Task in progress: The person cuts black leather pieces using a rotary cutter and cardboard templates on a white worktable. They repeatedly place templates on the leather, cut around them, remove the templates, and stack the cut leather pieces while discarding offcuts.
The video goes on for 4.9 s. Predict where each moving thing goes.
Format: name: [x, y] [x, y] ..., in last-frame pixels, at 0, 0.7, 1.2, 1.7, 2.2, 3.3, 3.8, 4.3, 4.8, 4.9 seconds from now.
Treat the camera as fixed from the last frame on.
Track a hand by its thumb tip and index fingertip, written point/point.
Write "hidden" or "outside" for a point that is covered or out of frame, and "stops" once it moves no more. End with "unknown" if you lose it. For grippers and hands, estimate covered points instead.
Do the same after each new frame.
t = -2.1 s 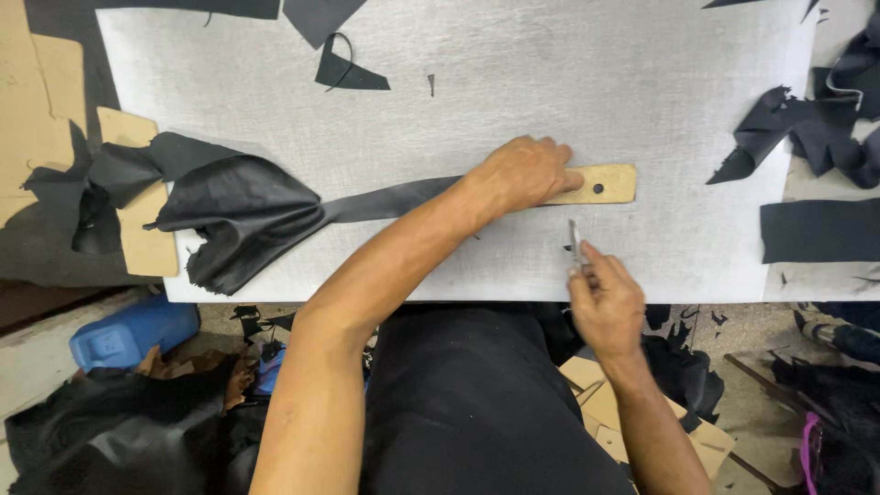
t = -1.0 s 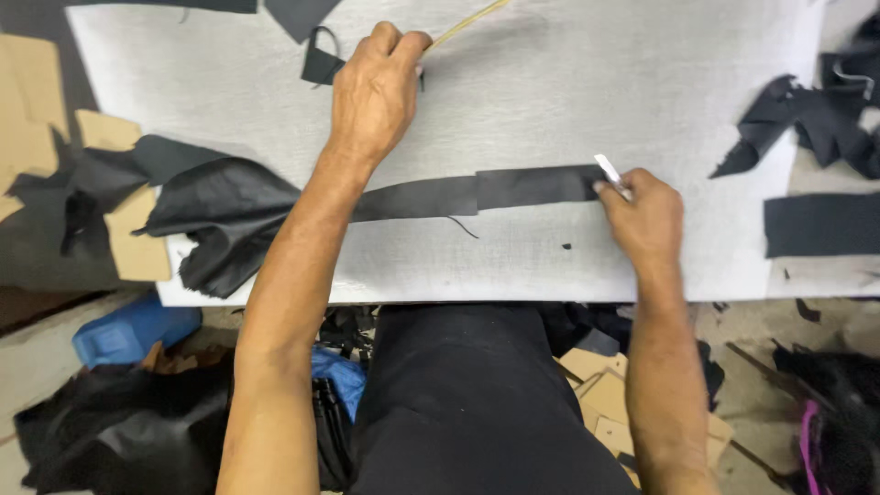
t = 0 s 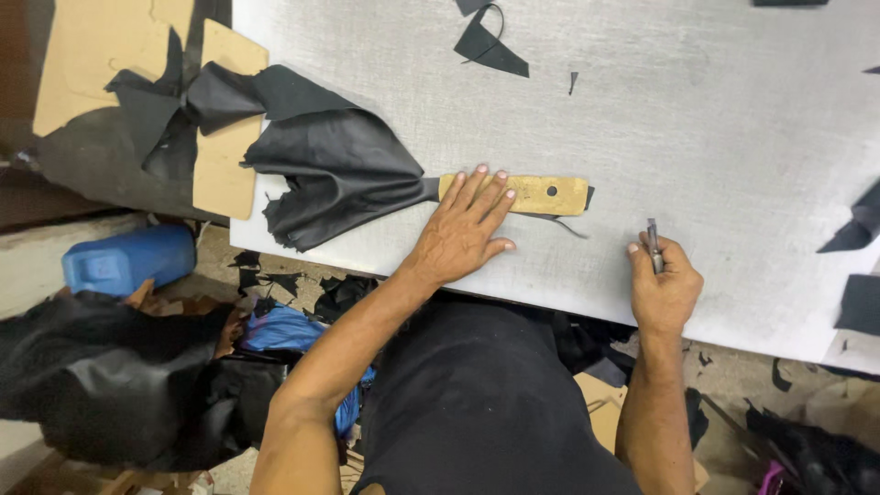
metal utility knife: [655, 247] [631, 255] [607, 214] [611, 181] [617, 196] [534, 232] [444, 215] [603, 197] [556, 212] [581, 210]
narrow cardboard strip template: [514, 194] [510, 207] [501, 204] [499, 191] [515, 183] [525, 193] [528, 172] [523, 172] [477, 66] [455, 66]
large ragged black leather piece: [327, 165] [327, 165] [353, 168] [344, 160] [326, 148] stops
black leather strip: hidden hidden hidden hidden hidden hidden hidden hidden [513, 195] [539, 199]
left hand: [512, 248]/[512, 192] [501, 272]/[512, 206] [496, 261]/[499, 201] [511, 257]/[504, 197] [531, 256]/[517, 194] [520, 180]/[512, 172] [529, 167]/[509, 162] [496, 167]/[530, 169] [442, 112]/[452, 90] [435, 103]/[441, 83]
right hand: [634, 244]/[645, 236] [609, 255]/[625, 242] [599, 219]/[608, 225] [614, 185]/[625, 179] [625, 213]/[628, 185] [534, 248]/[538, 228] [443, 219]/[443, 195] [602, 207]/[574, 186] [575, 217]/[580, 210] [604, 225]/[609, 217]

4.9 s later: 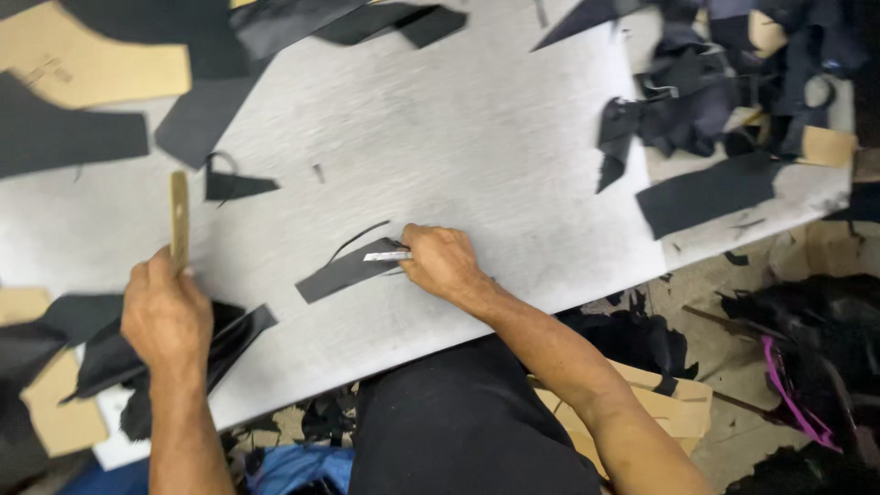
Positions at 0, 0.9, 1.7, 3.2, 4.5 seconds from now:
metal utility knife: [392, 256] [568, 252] [387, 273] [515, 137] [539, 133]
narrow cardboard strip template: [179, 224] [285, 119] outside outside outside
large ragged black leather piece: [124, 360] [124, 360] [124, 360] [297, 261] [314, 232]
triangular black leather scrap with loop: [234, 183] [365, 132] hidden hidden hidden
twisted black leather offcut: [615, 140] [469, 260] hidden hidden hidden
left hand: [185, 266]/[176, 247] [286, 174]/[281, 149] outside [41, 296]/[16, 258] [422, 243]/[391, 182]
right hand: [419, 255]/[419, 245] [547, 254]/[542, 237] [350, 293]/[349, 278] [500, 170]/[517, 151] [496, 169]/[501, 168]

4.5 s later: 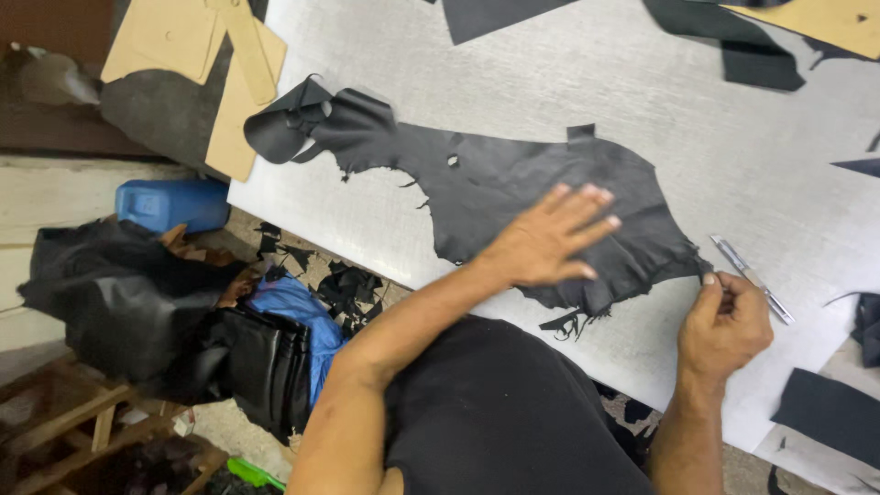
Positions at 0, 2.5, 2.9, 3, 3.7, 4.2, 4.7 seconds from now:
large ragged black leather piece: [502, 199] [499, 196] [534, 215] [530, 210] [540, 225] [531, 232] [514, 228]
wide curved cardboard template with pointed tip: [154, 34] [230, 31] [222, 17] [209, 11] [250, 109] [331, 139] [580, 257]
long cardboard panel template with hole: [209, 34] [209, 34] [264, 37] [242, 20] [370, 52] [358, 54] [347, 56]
left hand: [594, 277]/[614, 213] [210, 107]/[154, 84] [165, 142]/[144, 134] [159, 153]/[141, 145] [192, 204]/[189, 193] [262, 230]/[263, 223] [482, 299]/[490, 271]
right hand: [712, 275]/[717, 277] [576, 249]/[617, 230] [680, 305]/[697, 300] [700, 314]/[711, 311] [696, 285]/[714, 288] [706, 320]/[712, 316] [639, 324]/[645, 311]

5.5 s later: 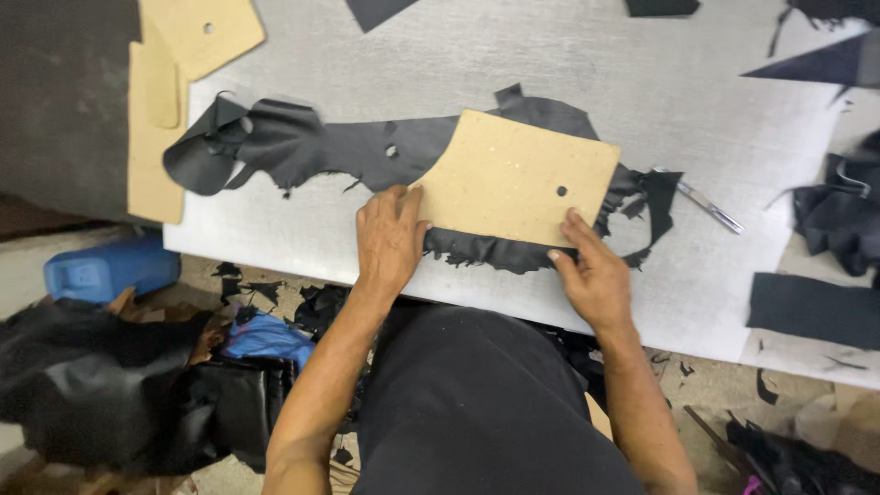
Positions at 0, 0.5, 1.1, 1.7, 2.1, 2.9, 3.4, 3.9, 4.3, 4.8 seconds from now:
large ragged black leather piece: [419, 158] [419, 158] [419, 158] [419, 158] [470, 176] [407, 175] [349, 200] stops
wide curved cardboard template with pointed tip: [520, 179] [535, 265] [515, 174] [477, 178] [521, 176] [515, 179] [486, 177] [501, 186] [477, 171] [477, 170]
left hand: [429, 222]/[418, 183] [424, 271]/[431, 268] [453, 207]/[427, 156] [455, 204]/[436, 142] [467, 211]/[453, 150] [550, 223]/[550, 166] [350, 153]/[347, 122] [420, 132]/[459, 100] [314, 116]/[325, 96] [337, 128]/[352, 94]
right hand: [553, 256]/[565, 227] [638, 259]/[629, 232] [575, 212]/[605, 186] [522, 258]/[550, 240] [644, 233]/[654, 227] [603, 224]/[610, 225] [547, 237]/[562, 223] [547, 233]/[562, 221] [552, 230]/[567, 221] [552, 227]/[568, 219]

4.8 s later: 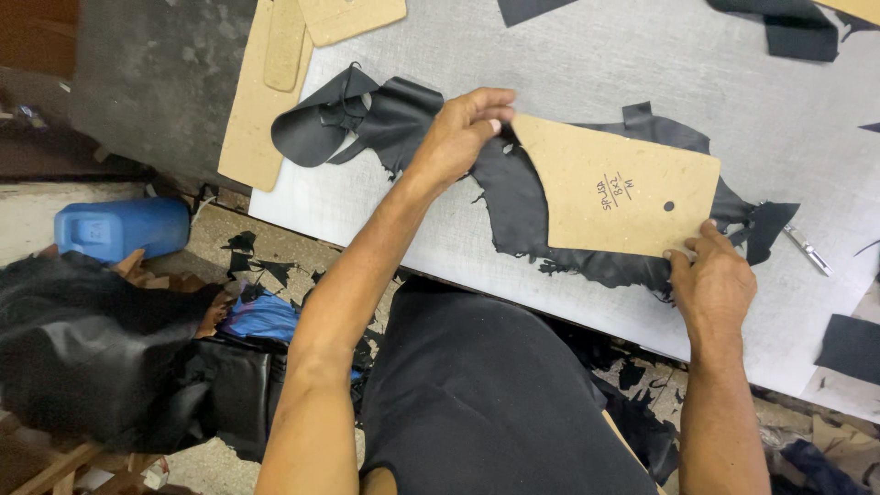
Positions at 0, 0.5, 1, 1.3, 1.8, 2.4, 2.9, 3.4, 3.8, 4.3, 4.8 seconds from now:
large ragged black leather piece: [516, 190] [516, 190] [516, 190] [516, 190] [516, 190] [516, 190] [516, 190] [516, 190] [516, 190] [516, 190] [598, 171]
wide curved cardboard template with pointed tip: [622, 188] [620, 188] [660, 171] [639, 222] [643, 203] [642, 196] [643, 208] [610, 202] [557, 220] [640, 216] [660, 217]
left hand: [501, 128]/[520, 96] [471, 119]/[480, 97] [501, 120]/[506, 102] [486, 220]/[499, 215] [489, 235]/[507, 220] [483, 198]/[499, 187] [492, 193]/[507, 187] [497, 186]/[512, 180] [512, 200]/[512, 184] [516, 198]/[524, 190] [706, 284]/[737, 226]
right hand: [674, 253]/[690, 247] [673, 253]/[691, 243] [760, 206]/[766, 196] [755, 254]/[755, 238] [697, 245]/[716, 218] [683, 256]/[707, 234] [691, 270]/[702, 248] [617, 309]/[617, 296] [570, 336]/[574, 324] [765, 316]/[771, 305] [700, 322]/[709, 325]

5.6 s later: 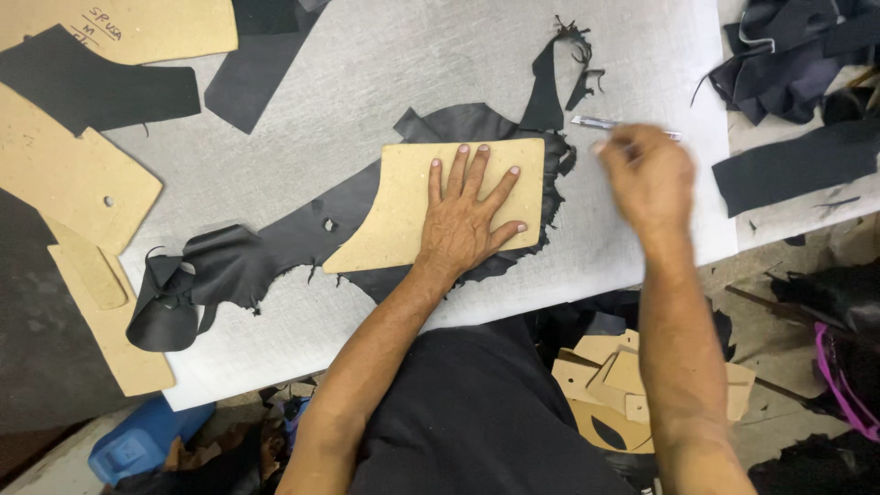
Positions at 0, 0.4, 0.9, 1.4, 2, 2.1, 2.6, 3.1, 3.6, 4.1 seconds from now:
metal utility knife: [616, 127] [616, 127] [616, 127] [616, 127] [616, 127] [616, 127] [616, 127] [616, 127] [565, 105] [399, 203]
large ragged black leather piece: [351, 213] [354, 216] [355, 215] [355, 217] [345, 211] [346, 214] [330, 206] stops
left hand: [527, 230]/[516, 170] [533, 236]/[517, 172] [535, 232]/[518, 170] [534, 233]/[518, 171] [529, 228]/[513, 168] [528, 229]/[512, 169] [507, 221]/[495, 167] [408, 273]/[374, 244] [402, 263]/[356, 240] [391, 273]/[342, 252]
right hand: [615, 139]/[628, 131] [578, 125]/[590, 130] [553, 224]/[568, 221] [553, 237]/[564, 238] [542, 244]/[555, 234] [540, 242]/[549, 231] [522, 246]/[521, 231] [517, 239]/[517, 222] [570, 148]/[562, 126] [416, 210]/[386, 208]

